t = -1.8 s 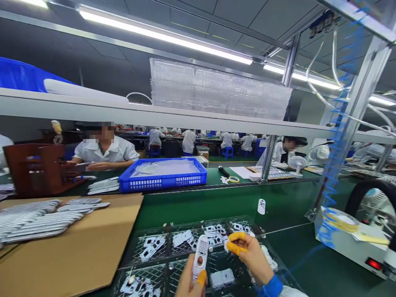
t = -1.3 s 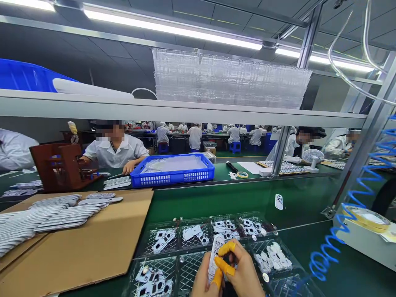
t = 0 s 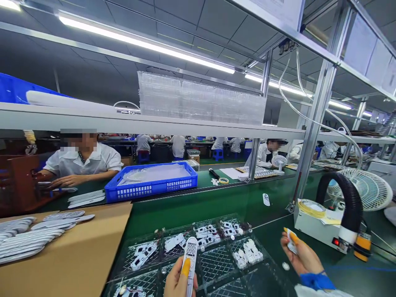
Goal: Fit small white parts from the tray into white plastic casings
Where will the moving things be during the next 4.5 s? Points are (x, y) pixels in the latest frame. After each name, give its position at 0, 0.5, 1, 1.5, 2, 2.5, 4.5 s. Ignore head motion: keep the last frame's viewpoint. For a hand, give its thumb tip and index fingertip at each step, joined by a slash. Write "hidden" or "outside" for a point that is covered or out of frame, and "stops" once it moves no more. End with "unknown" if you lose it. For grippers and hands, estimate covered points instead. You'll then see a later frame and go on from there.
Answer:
white plastic casing: (189, 266) (186, 265) (185, 267) (190, 269) (191, 268) (194, 267) (216, 209)
white circuit board: (291, 241) (246, 244) (199, 248) (193, 257) (193, 259) (196, 260) hidden
left hand: (192, 262)/(193, 258) (190, 261)/(190, 263) (186, 267)/(186, 254) (194, 271)/(194, 260) (195, 265)/(194, 263) (197, 265)/(196, 262) outside

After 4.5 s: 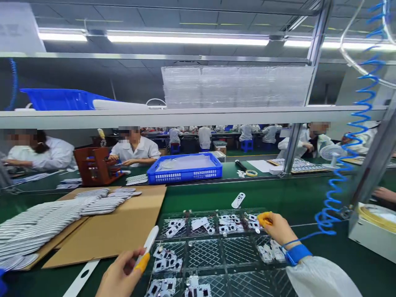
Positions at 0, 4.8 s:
right hand: (263, 226)/(258, 223) (248, 213)/(249, 212)

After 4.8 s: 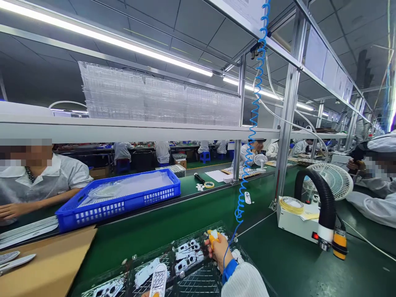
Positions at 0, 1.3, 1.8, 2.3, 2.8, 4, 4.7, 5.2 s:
white plastic casing: hidden outside outside outside outside (170, 250) stops
white circuit board: hidden (217, 250) (174, 285) (170, 294) outside hidden hidden hidden
right hand: (208, 238)/(210, 235) (219, 236)/(217, 232) (177, 276)/(181, 264) (173, 284)/(178, 273) (173, 279)/(177, 293) (176, 281)/(175, 275) (184, 280)/(182, 269) (234, 268)/(228, 268)

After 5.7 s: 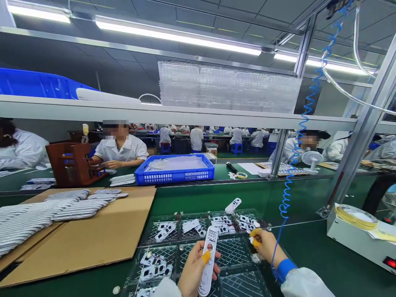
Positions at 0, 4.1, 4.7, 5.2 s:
white plastic casing: (209, 260) hidden (208, 245) (208, 243)
white circuit board: hidden (217, 231) (210, 238) (208, 241)
right hand: (254, 244)/(250, 240) (219, 222)/(220, 219) (215, 229)/(217, 226) (214, 228)/(211, 231)

